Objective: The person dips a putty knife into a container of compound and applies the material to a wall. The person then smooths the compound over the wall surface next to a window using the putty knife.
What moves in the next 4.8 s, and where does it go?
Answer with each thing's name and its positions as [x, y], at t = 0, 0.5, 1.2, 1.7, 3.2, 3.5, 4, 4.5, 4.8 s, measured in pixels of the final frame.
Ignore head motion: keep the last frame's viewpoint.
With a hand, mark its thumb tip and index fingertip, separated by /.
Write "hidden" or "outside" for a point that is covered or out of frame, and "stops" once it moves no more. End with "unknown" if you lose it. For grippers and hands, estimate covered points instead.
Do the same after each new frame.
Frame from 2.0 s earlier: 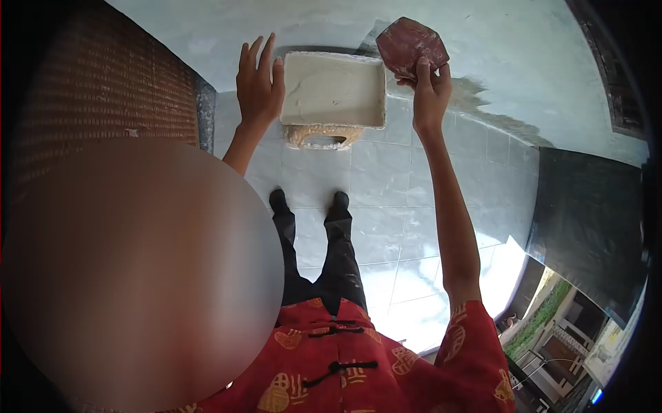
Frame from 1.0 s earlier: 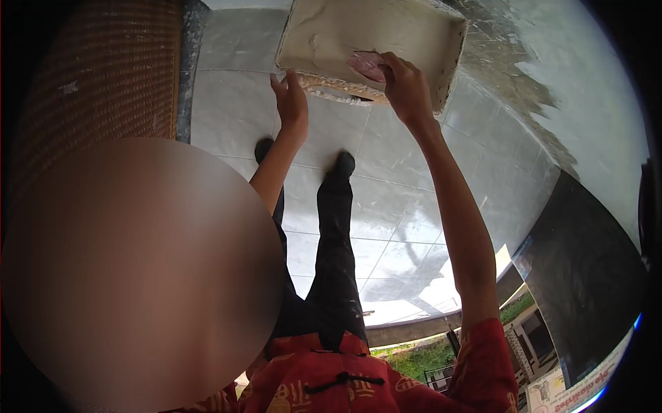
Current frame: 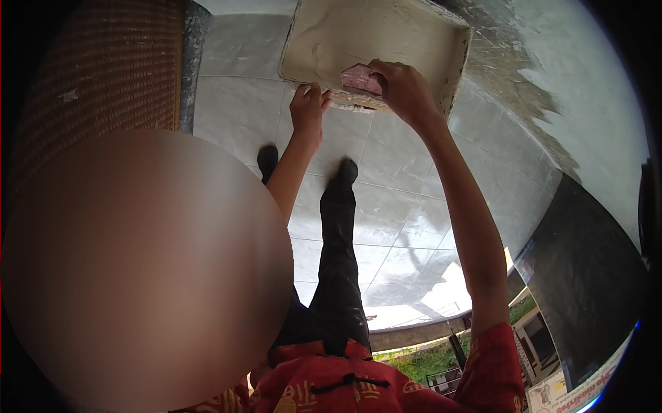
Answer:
red plastic putty knife: [362, 78] [383, 65] hidden hidden hidden hidden hidden hidden hidden
left hand: [315, 82]/[318, 82] [303, 75]/[277, 85] unknown
right hand: [375, 78]/[370, 69] [397, 59]/[396, 50] unknown

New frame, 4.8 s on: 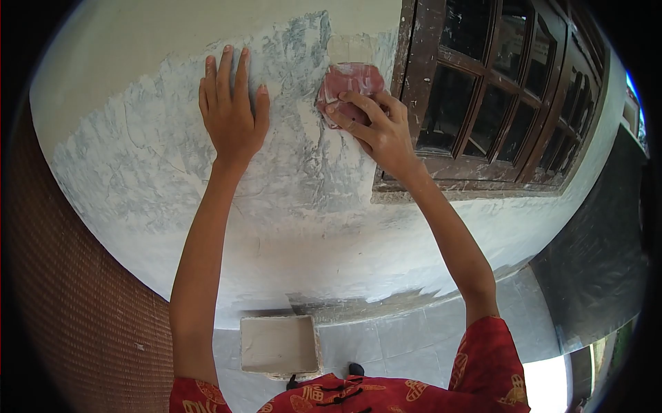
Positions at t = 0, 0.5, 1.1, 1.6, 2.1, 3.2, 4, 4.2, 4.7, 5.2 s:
red plastic putty knife: [351, 93] [419, 52] [434, 46] [423, 38] [416, 39] [390, 33] [434, 52] [385, 56] [389, 59] [387, 64]
right hand: [353, 126]/[329, 116] [433, 54]/[447, 35] [447, 43]/[468, 26] [440, 35]/[459, 20] [434, 38]/[449, 23] [412, 29]/[428, 11] [453, 53]/[469, 39] [409, 50]/[423, 30] [417, 55]/[431, 36] [406, 60]/[421, 41]

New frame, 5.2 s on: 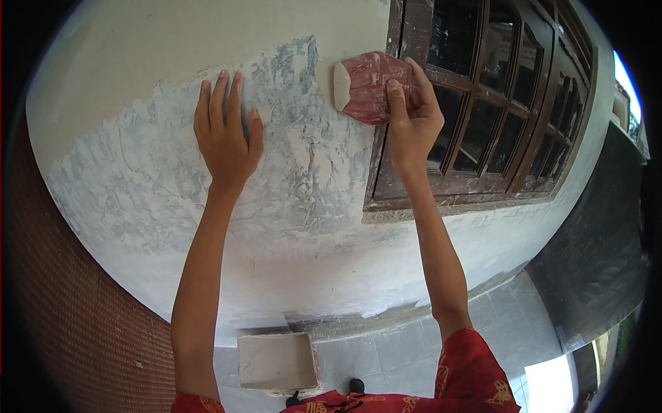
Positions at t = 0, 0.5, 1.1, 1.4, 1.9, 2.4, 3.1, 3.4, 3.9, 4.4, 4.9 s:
red plastic putty knife: [373, 88] [362, 76] [363, 66] [366, 70] [376, 76] [384, 83] [410, 86] [373, 93] [367, 78] [384, 74] [406, 68]
right hand: [392, 84]/[407, 63] [390, 69]/[405, 49] [380, 62]/[397, 40] [388, 66]/[398, 46] [393, 75]/[407, 58] [402, 80]/[415, 61] [419, 84]/[434, 68] [402, 86]/[416, 67] [385, 73]/[399, 55] [399, 70]/[413, 54] [415, 68]/[427, 53]

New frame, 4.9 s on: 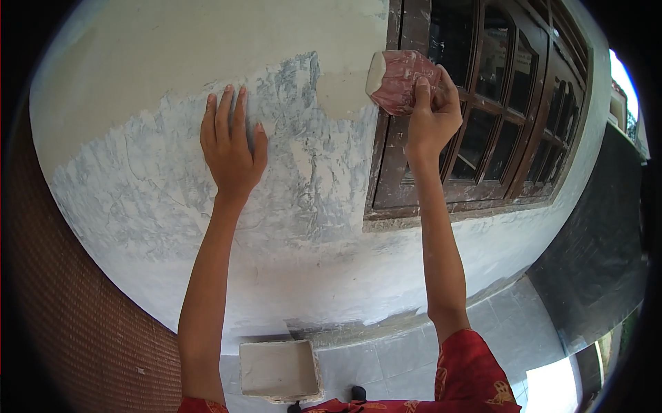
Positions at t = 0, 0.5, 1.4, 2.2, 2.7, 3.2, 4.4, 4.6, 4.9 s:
red plastic putty knife: [403, 82] [428, 82] [423, 83] [389, 100] [416, 104] [414, 102] [417, 82] [363, 89] [411, 85]
right hand: [412, 81]/[424, 66] [448, 84]/[462, 76] [441, 81]/[455, 70] [397, 98]/[412, 78] [434, 102]/[448, 89] [433, 100]/[448, 85] [435, 81]/[449, 69] [387, 83]/[401, 64] [431, 84]/[445, 68]

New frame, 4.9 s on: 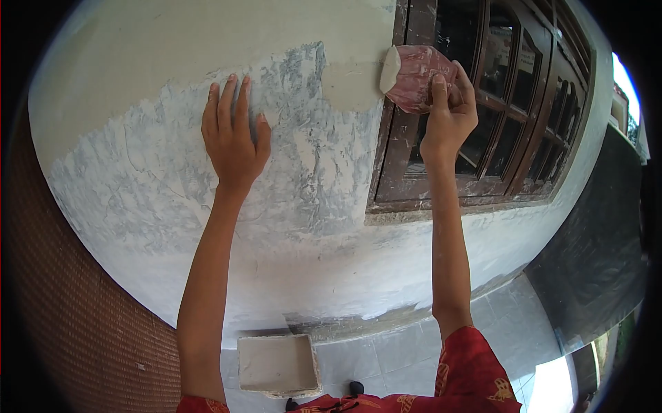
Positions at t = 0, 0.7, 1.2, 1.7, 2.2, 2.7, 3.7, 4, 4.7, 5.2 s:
red plastic putty knife: [417, 78] [408, 81] [429, 90] [434, 91] [416, 71] [380, 77] [384, 97] [413, 79] [437, 65] [419, 75]
right hand: [438, 77]/[451, 63] [426, 76]/[438, 63] [441, 86]/[454, 73] [444, 86]/[457, 73] [436, 70]/[450, 57] [408, 71]/[421, 54] [399, 94]/[411, 73] [436, 79]/[448, 64] [455, 63]/[467, 52] [436, 73]/[447, 59]

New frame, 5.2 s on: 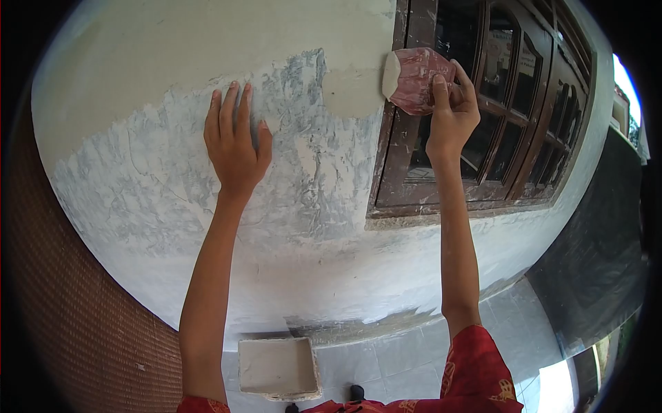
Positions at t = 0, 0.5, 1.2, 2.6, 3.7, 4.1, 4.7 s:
red plastic putty knife: [419, 81] [397, 79] [405, 69] [417, 88] [382, 94] [387, 99] [390, 79]
right hand: [436, 79]/[446, 65] [415, 75]/[426, 56] [423, 66]/[436, 51] [428, 85]/[441, 69] [399, 88]/[413, 69] [404, 94]/[416, 77] [405, 74]/[417, 55]

